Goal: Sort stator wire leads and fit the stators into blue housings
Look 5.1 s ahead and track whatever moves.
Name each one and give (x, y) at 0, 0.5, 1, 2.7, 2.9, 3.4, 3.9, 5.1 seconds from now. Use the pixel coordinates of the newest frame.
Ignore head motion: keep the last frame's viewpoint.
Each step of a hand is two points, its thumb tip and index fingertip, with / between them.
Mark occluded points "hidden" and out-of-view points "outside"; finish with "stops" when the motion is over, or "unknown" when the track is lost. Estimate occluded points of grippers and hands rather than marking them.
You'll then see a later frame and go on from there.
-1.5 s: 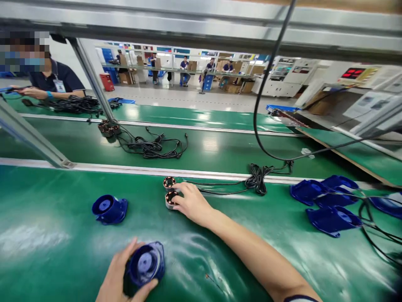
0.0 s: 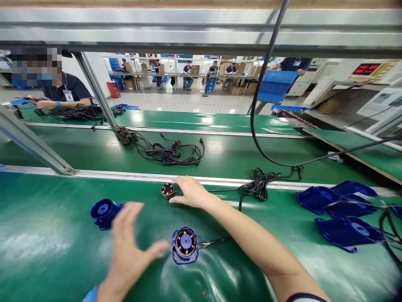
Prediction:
blue plastic housing: (185, 245) (185, 245) (185, 245) (304, 223) (315, 226) stops
blue plastic housing: (106, 213) (163, 210) (179, 210) (303, 197) stops
copper-wound stator: (185, 242) (185, 242) (185, 242) (309, 218) (324, 223) (324, 223) (324, 223) hidden
copper-wound stator: (168, 190) (173, 194) (182, 206) hidden hidden hidden hidden hidden
small black cable bundle: (258, 185) (258, 185) (258, 185) hidden outside hidden hidden hidden
large black cable bundle: (170, 153) (170, 153) (170, 153) (170, 153) (170, 153) (170, 153) (216, 149) (222, 155)
left hand: (164, 239)/(139, 204) (170, 219)/(164, 199) (184, 218)/(181, 199) (297, 243)/(278, 194) (288, 251)/(271, 201) (171, 155)/(165, 145) (173, 141)/(170, 136) (173, 147)/(166, 142)
right hand: (169, 203)/(171, 181) (170, 211)/(172, 187) (182, 219)/(175, 199) unknown

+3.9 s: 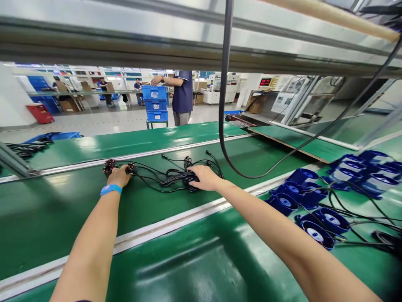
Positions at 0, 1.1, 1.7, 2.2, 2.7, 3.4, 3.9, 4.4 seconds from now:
large black cable bundle: (187, 178) (196, 185) (215, 168) hidden hidden hidden hidden hidden
copper-wound stator: hidden (124, 180) (130, 184) (147, 273) hidden hidden hidden hidden
copper-wound stator: hidden (130, 170) (130, 170) (130, 170) (187, 205) (178, 296) outside outside
copper-wound stator: hidden (130, 162) (130, 162) (130, 162) (130, 162) (202, 187) (177, 300) hidden
dark power tool cord: (224, 151) (224, 151) (209, 158) (299, 155) (198, 128) (198, 128) (198, 128) (204, 137)
left hand: (132, 173)/(127, 167) (133, 182)/(123, 177) (136, 188)/(129, 181) (155, 253)/(150, 238) (185, 208)/(183, 197) (179, 296)/(177, 293) outside/(139, 269) (215, 81)/(219, 96)
right hand: (191, 182)/(188, 169) (215, 194)/(203, 178) (205, 174)/(206, 168) outside/(370, 239) outside (195, 187)/(198, 187) (191, 291)/(173, 265) (332, 128)/(296, 127)

